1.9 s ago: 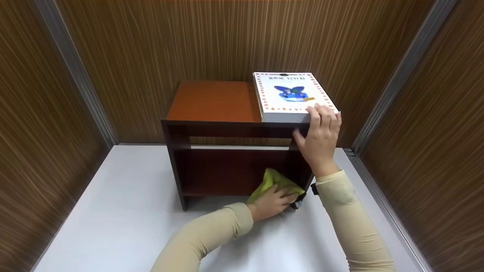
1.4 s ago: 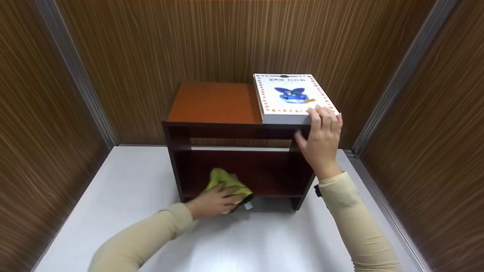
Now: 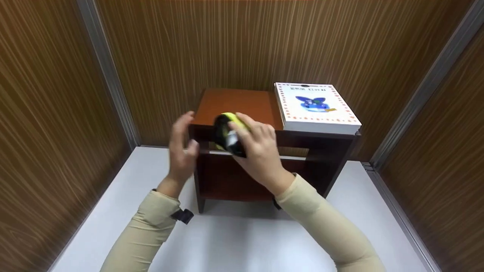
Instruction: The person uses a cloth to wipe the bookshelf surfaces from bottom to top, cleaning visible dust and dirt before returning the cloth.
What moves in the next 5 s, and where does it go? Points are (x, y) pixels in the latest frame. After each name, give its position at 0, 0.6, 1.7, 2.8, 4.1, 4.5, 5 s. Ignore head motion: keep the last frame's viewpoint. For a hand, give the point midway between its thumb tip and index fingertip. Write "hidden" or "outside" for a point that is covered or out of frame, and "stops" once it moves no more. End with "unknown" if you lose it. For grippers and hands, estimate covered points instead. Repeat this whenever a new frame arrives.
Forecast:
yellow-green and black cloth: (229, 132) (231, 130) (311, 142) (351, 164) (328, 195) (348, 158) (328, 190)
left hand: (203, 130) (205, 122) (218, 127) (225, 127) stops
right hand: (233, 135) (211, 137) (294, 143) (344, 163) (339, 185) (357, 145) (339, 180)

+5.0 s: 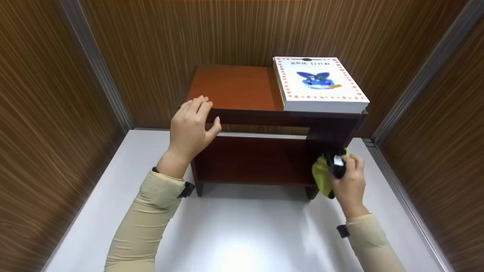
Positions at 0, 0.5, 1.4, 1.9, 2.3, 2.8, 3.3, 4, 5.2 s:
yellow-green and black cloth: (330, 172) (314, 197) (313, 210) (344, 157) (382, 109) (349, 121) (324, 125) (247, 121) (210, 173)
right hand: (342, 161) (327, 186) (323, 196) (362, 144) (405, 106) (353, 121) (316, 124) (234, 125) (199, 181)

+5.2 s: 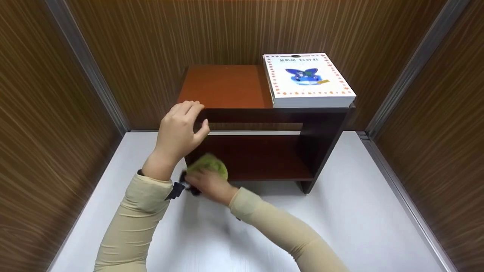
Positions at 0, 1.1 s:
yellow-green and black cloth: (206, 172) (243, 205)
right hand: (195, 180) (239, 210)

